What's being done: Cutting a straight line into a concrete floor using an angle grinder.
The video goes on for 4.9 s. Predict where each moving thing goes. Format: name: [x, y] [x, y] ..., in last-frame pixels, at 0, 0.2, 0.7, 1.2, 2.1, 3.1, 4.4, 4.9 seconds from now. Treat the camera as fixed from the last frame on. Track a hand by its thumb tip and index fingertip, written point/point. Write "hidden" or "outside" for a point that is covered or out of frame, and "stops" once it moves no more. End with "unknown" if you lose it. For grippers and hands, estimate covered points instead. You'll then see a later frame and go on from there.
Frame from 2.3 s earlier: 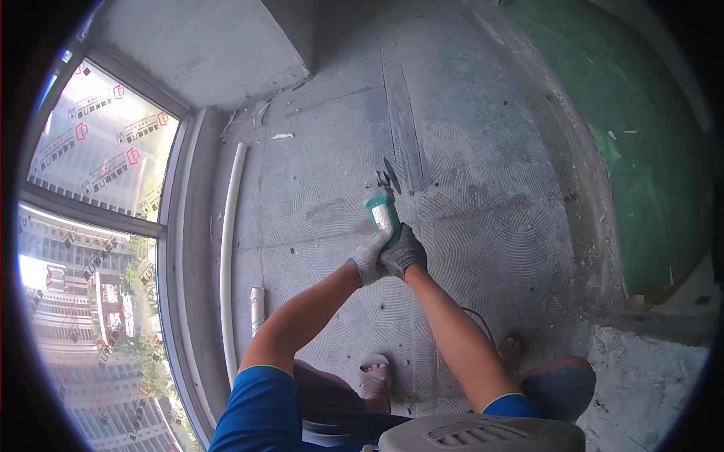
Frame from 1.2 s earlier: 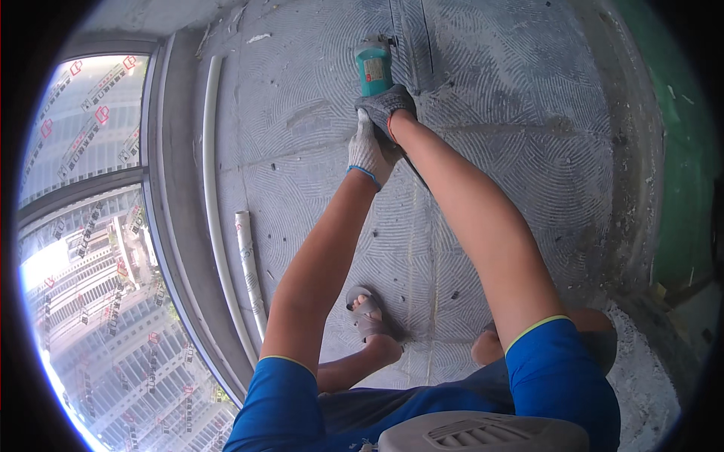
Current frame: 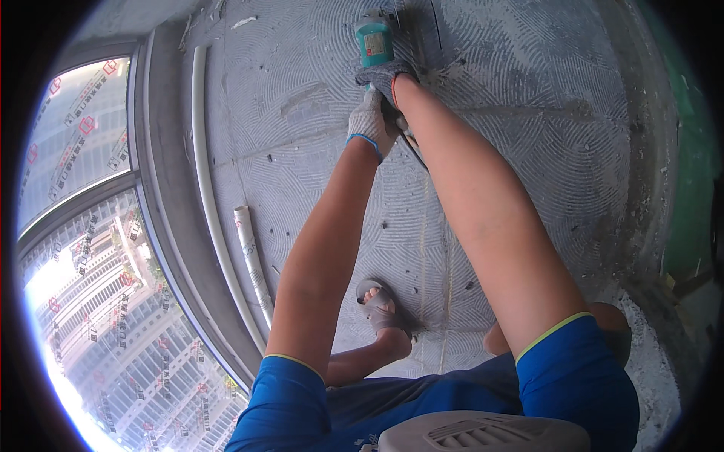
teal corded angle grinder: [374, 46] [375, 50] [384, 52] [385, 62] [385, 73] [388, 88] [387, 103] [385, 109]
left hand: [374, 88]/[390, 84] [374, 89]/[391, 87] [380, 93]/[399, 95] [385, 101]/[398, 106] [383, 115]/[400, 115] [386, 133]/[400, 137] [383, 150]/[395, 160] [380, 156]/[393, 160]
right hand: [358, 81]/[377, 57] [354, 81]/[377, 76] [368, 88]/[384, 83] [370, 95]/[387, 92] [370, 107]/[386, 103] [369, 125]/[386, 119] [364, 141]/[386, 136] [361, 145]/[385, 140]

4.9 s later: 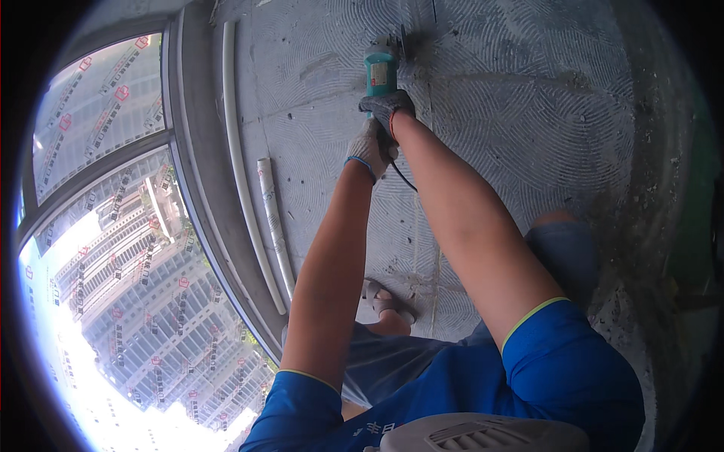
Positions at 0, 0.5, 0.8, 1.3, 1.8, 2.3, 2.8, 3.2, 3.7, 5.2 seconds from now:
teal corded angle grinder: [381, 76] [385, 80] [385, 84] [385, 89] [386, 95] [388, 101] [390, 108] [389, 115] [390, 122] [390, 136]
left hand: [375, 116]/[388, 119] [380, 120]/[391, 123] [379, 124]/[391, 128] [381, 126]/[393, 136] [381, 132]/[392, 141] [384, 141]/[399, 142] [387, 148]/[402, 147] [388, 153]/[397, 160] [388, 159]/[398, 166] [385, 174]/[403, 174]
right hand: [359, 106]/[385, 103] [364, 110]/[385, 105] [366, 115]/[386, 111] [368, 120]/[388, 116] [370, 125]/[389, 119] [372, 132]/[391, 127] [373, 139]/[391, 131] [372, 147]/[390, 138] [373, 154]/[393, 142] [375, 170]/[393, 158]

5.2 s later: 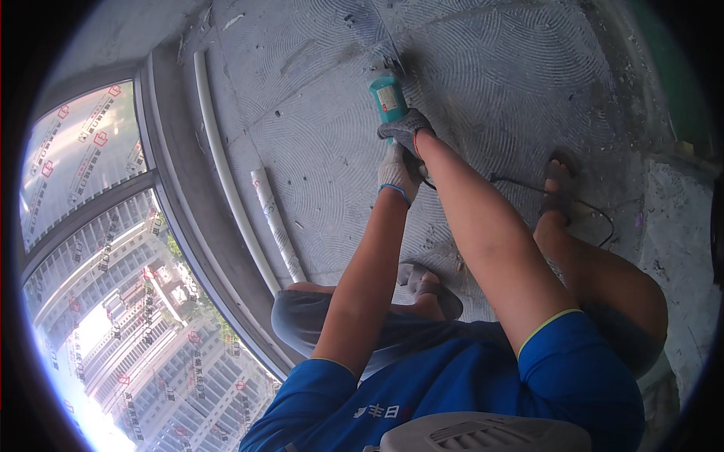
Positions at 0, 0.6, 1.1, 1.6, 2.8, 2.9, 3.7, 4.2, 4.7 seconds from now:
teal corded angle grinder: [388, 99] [392, 102] [392, 105] [393, 108] [396, 114] [395, 114] [397, 120] [398, 122] [399, 127]
left hand: [394, 139]/[411, 136] [399, 143]/[414, 140] [399, 145]/[414, 142] [400, 147]/[416, 144] [402, 151]/[416, 157] [403, 152]/[417, 155] [404, 162]/[418, 159] [404, 161]/[417, 168] [405, 170]/[420, 168]
right hand: [382, 135]/[396, 124] [384, 137]/[396, 128] [384, 140]/[397, 130] [384, 142]/[398, 130] [387, 149]/[400, 137] [388, 149]/[400, 138] [388, 154]/[402, 145] [390, 158]/[403, 148] [391, 162]/[403, 153]

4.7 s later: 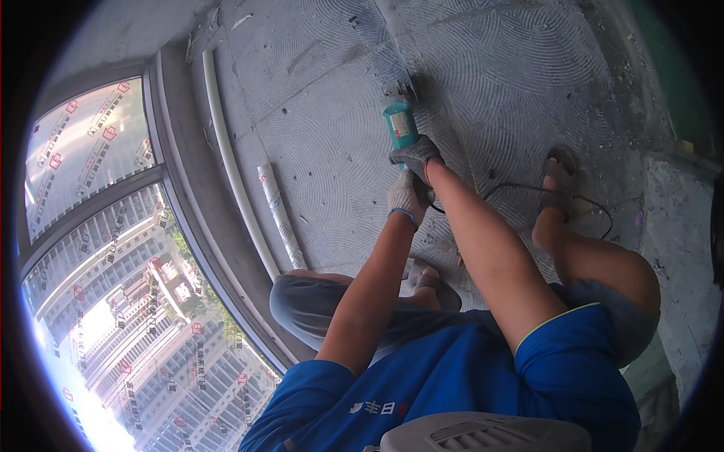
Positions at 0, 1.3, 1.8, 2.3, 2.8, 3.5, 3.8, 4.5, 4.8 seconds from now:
teal corded angle grinder: [400, 125] [404, 130] [405, 130] [402, 109] [392, 29] [377, 4] [382, 5] [383, 13] [389, 15]
left hand: [406, 167]/[421, 165] [410, 168]/[423, 176] [411, 169]/[424, 175] [408, 154]/[423, 157] [398, 65]/[416, 69] [383, 26]/[400, 26] [390, 29]/[405, 28] [389, 41]/[407, 39] [396, 41]/[414, 40]
right hand: [392, 159]/[405, 150] [395, 165]/[407, 152] [397, 164]/[408, 155] [394, 148]/[411, 133] [384, 63]/[403, 60] [368, 30]/[384, 28] [372, 33]/[387, 31] [374, 37]/[385, 36] [382, 37]/[389, 29]

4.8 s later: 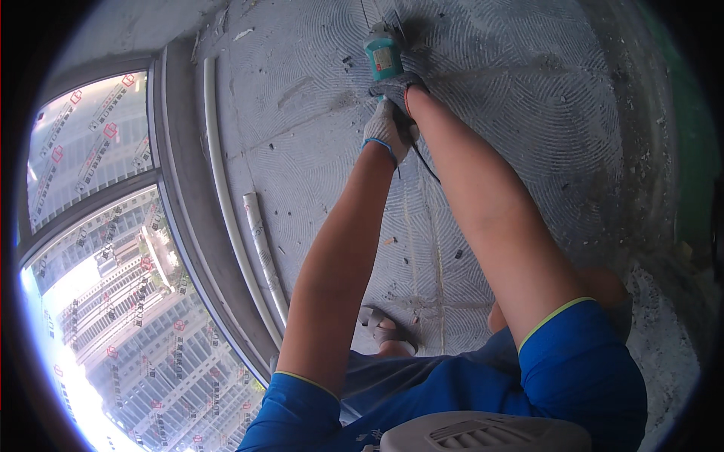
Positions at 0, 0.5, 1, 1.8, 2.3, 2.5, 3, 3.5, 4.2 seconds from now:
teal corded angle grinder: [384, 60] [381, 68] [384, 74] [386, 83] [388, 90] [390, 92] [390, 96] [393, 103] [395, 110]
left hand: [385, 95]/[405, 94] [385, 103]/[400, 108] [385, 111]/[400, 117] [388, 120]/[403, 126] [390, 126]/[404, 133] [392, 130]/[406, 136] [393, 135]/[407, 141] [394, 143]/[408, 151] [396, 151]/[411, 157]
right hand: [371, 87]/[384, 73] [369, 100]/[385, 93] [370, 107]/[389, 103] [373, 116]/[391, 105] [377, 122]/[389, 117] [377, 124]/[392, 119] [379, 130]/[394, 125] [379, 139]/[394, 133] [383, 145]/[397, 139]

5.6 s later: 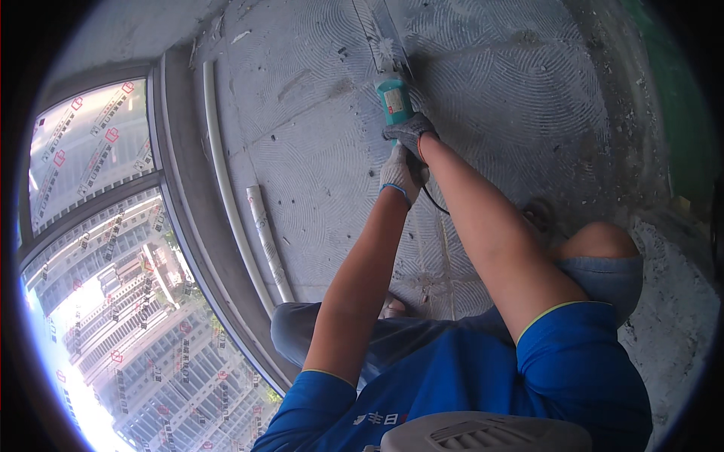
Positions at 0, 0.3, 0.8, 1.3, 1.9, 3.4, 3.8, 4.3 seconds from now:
teal corded angle grinder: [395, 102] [395, 104] [396, 110] [397, 114] [402, 120] [407, 139] [409, 143] [410, 148]
left hand: [399, 138]/[412, 145] [399, 141]/[412, 149] [401, 148]/[414, 155] [402, 152]/[415, 158] [404, 161]/[421, 160] [412, 177]/[423, 186] [410, 183]/[425, 187] [412, 188]/[426, 194]
right hand: [385, 136]/[400, 128] [384, 139]/[398, 131] [385, 145]/[401, 137] [386, 149]/[403, 140] [390, 155]/[405, 147] [396, 172]/[409, 162] [397, 177]/[410, 167] [396, 182]/[411, 170]

